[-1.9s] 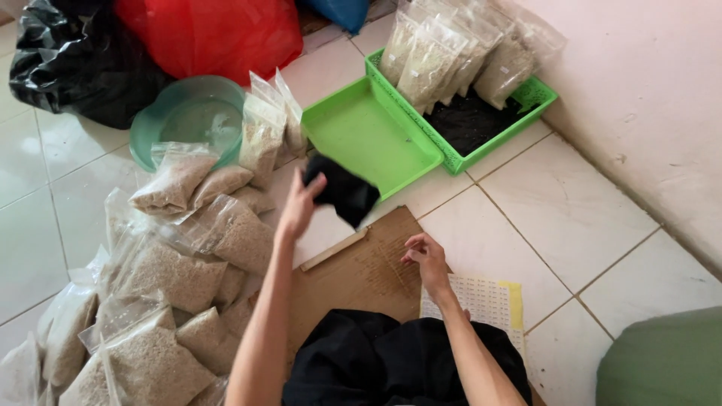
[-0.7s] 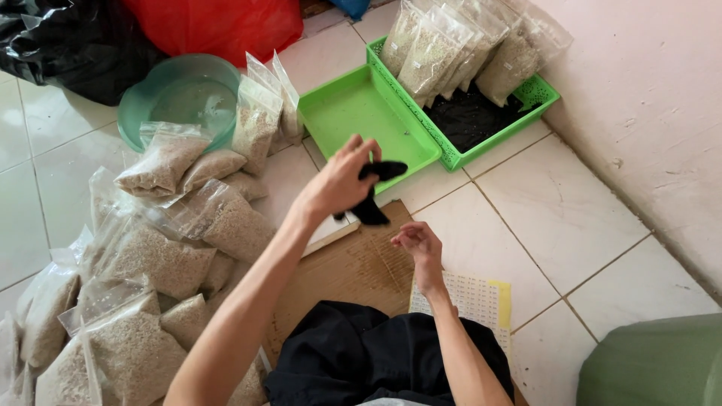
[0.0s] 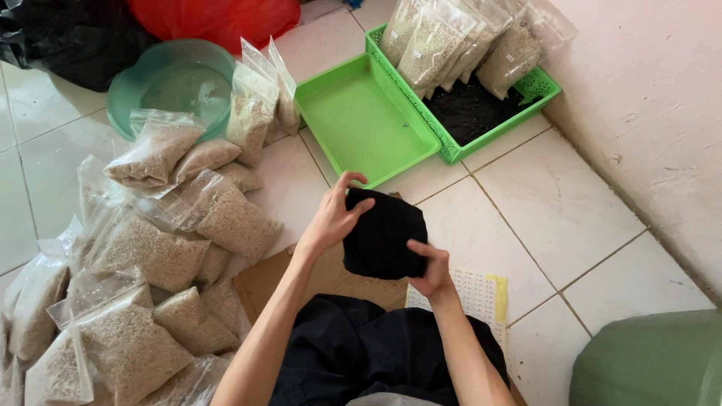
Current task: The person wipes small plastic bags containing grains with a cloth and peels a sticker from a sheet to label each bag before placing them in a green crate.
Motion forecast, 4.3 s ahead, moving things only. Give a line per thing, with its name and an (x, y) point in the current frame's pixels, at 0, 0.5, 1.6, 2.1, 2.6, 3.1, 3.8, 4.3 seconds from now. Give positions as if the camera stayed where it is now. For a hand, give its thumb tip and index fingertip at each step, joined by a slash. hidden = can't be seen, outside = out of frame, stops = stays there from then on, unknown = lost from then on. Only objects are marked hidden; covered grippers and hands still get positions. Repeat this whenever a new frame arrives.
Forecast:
small clear bag of grains: (233, 218) (233, 218) (233, 218) (233, 218) (233, 218) (233, 218) (208, 220) (209, 221)
left hand: (375, 204)/(366, 182) (345, 221)/(341, 204) (366, 228)/(345, 209) (352, 226)/(333, 209) (372, 228)/(357, 217) (383, 238)/(356, 216) (257, 238)/(210, 246) (256, 232)/(205, 245)
right hand: (410, 238)/(399, 226) (407, 252)/(401, 217) (402, 235)/(399, 219) (405, 227)/(404, 208) (418, 221)/(398, 216) (398, 251)/(403, 213) (396, 253)/(400, 205) (397, 255)/(399, 205)

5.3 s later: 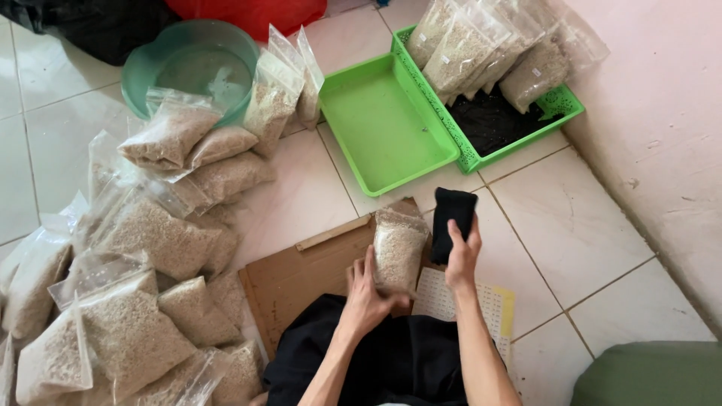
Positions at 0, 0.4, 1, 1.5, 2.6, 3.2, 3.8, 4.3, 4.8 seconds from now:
black cloth: (452, 222) (401, 229) (402, 292) (426, 231) (404, 274) (404, 217) (385, 256) (393, 248) (408, 224)
small clear bag of grains: (398, 250) (396, 254) (402, 237) (392, 245) (401, 232) (395, 251) (405, 231) (405, 229) (398, 244)
left hand: (411, 306)/(370, 247) (384, 294)/(373, 271) (370, 285)/(372, 272) (376, 281)/(375, 260) (376, 284)/(373, 255) (386, 284)/(375, 255) (379, 279)/(374, 254) (389, 281)/(374, 260) (389, 282)/(378, 259)
right hand: (445, 209)/(469, 203) (397, 248)/(381, 219) (406, 324)/(373, 292) (443, 225)/(438, 215) (412, 268)/(409, 253) (416, 224)/(400, 188) (393, 272)/(373, 258) (403, 259)/(383, 245) (418, 234)/(405, 217)

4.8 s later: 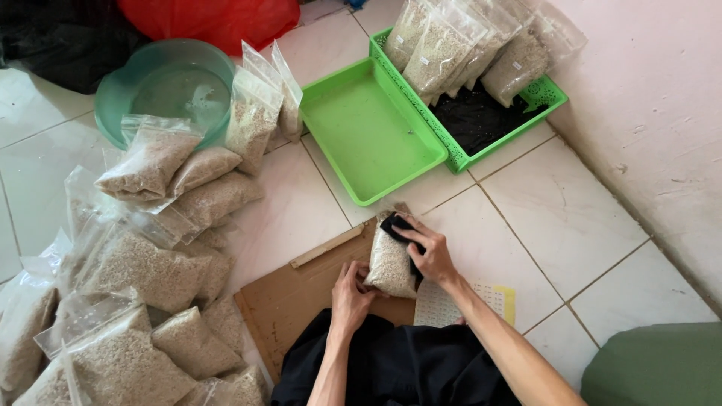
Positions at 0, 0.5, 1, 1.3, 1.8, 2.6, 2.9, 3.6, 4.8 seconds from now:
black cloth: (400, 233) (381, 287) (414, 266) (422, 274) (434, 260) (453, 259) (432, 262) (425, 254) (397, 317)
small clear bag of grains: (391, 258) (398, 247) (385, 260) (387, 256) (397, 253) (385, 245) (388, 252) stops
left hand: (387, 294)/(374, 272) (374, 286)/(371, 272) (377, 297)/(369, 269) (379, 301)/(369, 271) (398, 263)/(374, 248) (387, 278)/(397, 253) (414, 279)/(413, 261) (383, 303)/(363, 261) (360, 295)/(364, 262)
right hand: (411, 243)/(397, 227) (400, 300)/(375, 290) (431, 252)/(421, 235) (415, 274)/(429, 235) (427, 272)/(453, 235) (446, 262)/(477, 239) (427, 265)/(448, 236) (427, 256)/(426, 222) (397, 312)/(384, 324)

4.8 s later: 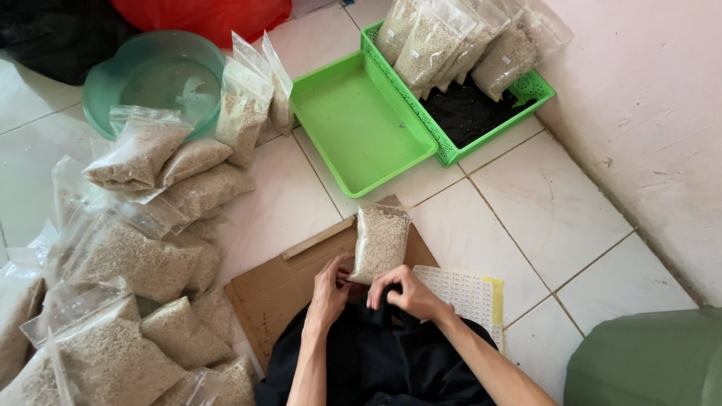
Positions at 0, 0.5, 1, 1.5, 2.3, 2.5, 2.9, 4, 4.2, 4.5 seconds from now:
black cloth: (386, 303) (378, 221) (369, 270) (387, 295) (381, 220) (374, 237) (363, 277) (388, 299) (391, 270) (377, 229)
left hand: (350, 285)/(354, 253) (354, 282)/(354, 252) (351, 283)/(351, 257) (353, 283)/(355, 252) (365, 290)/(356, 253) (370, 289)/(357, 253) (344, 284)/(358, 255) (358, 285)/(356, 254) (368, 289)/(357, 254) (371, 289)/(356, 255)
right hand: (386, 299)/(374, 310) (388, 219)/(372, 215) (377, 267)/(363, 274) (386, 280)/(372, 288) (389, 226)/(369, 207) (385, 245)/(359, 229) (379, 289)/(350, 272) (390, 294)/(374, 299) (400, 274)/(378, 264) (386, 228)/(367, 218)

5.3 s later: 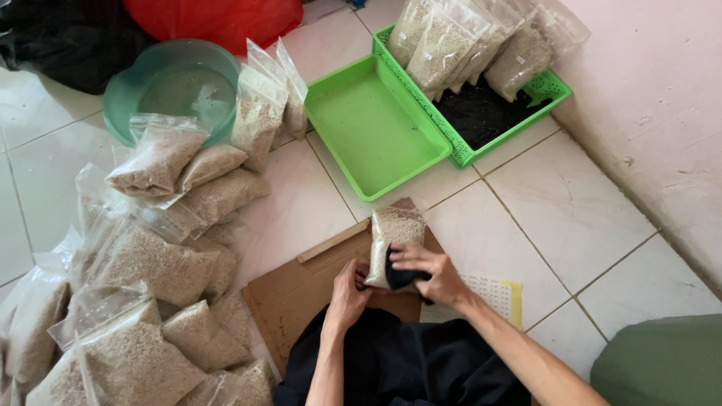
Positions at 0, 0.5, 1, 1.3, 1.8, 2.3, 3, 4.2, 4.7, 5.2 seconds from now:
black cloth: (405, 272) (382, 225) (377, 275) (433, 260) (411, 291) (403, 286) (365, 271) (336, 315) stops
small clear bag of grains: (394, 240) (394, 261) (398, 239) (397, 247) (401, 244) (401, 245) (478, 258) stops
yellow-edged sticker sheet: (482, 306) (482, 306) (482, 306) (482, 306) (482, 306) (482, 306) (482, 306) (413, 258) (411, 269) (468, 226)
left hand: (375, 292)/(373, 267) (373, 290)/(364, 267) (363, 288)/(352, 263) (372, 290)/(361, 264) (379, 290)/(366, 266) (363, 292)/(369, 268) (381, 279)/(346, 240) (406, 245)/(405, 224) (381, 238)/(380, 227) (365, 215)/(359, 205)
right hand: (413, 275)/(390, 269) (395, 235)/(377, 221) (392, 287)/(367, 276) (432, 267)/(419, 243) (423, 305)/(400, 295) (391, 306)/(377, 299) (378, 275)/(361, 253) (424, 227)/(421, 224) (454, 222)/(447, 231) (518, 206)/(507, 217)

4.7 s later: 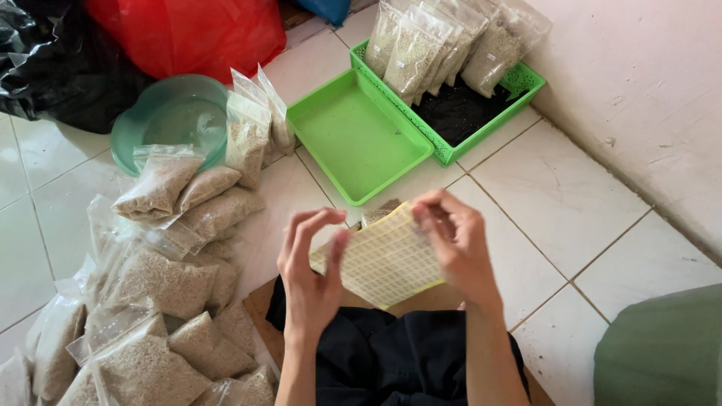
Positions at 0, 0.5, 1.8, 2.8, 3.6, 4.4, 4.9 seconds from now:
yellow-edged sticker sheet: (381, 258) (430, 214) (393, 291) (383, 264) (398, 285) (407, 287) (415, 269)
small white sticker: hidden hidden hidden hidden (380, 242) (382, 238) (367, 235)
left hand: (344, 230)/(342, 219) (338, 214)/(331, 204) (392, 267)/(374, 242) (374, 253)/(383, 251) (379, 246)/(379, 248) (381, 244)/(379, 248) (363, 237)/(362, 239)
right hand: (415, 210)/(411, 220) (471, 190)/(463, 201) (407, 254)/(420, 277) (397, 237)/(392, 249) (409, 238)/(394, 248) (410, 237)/(393, 245) (444, 214)/(430, 219)

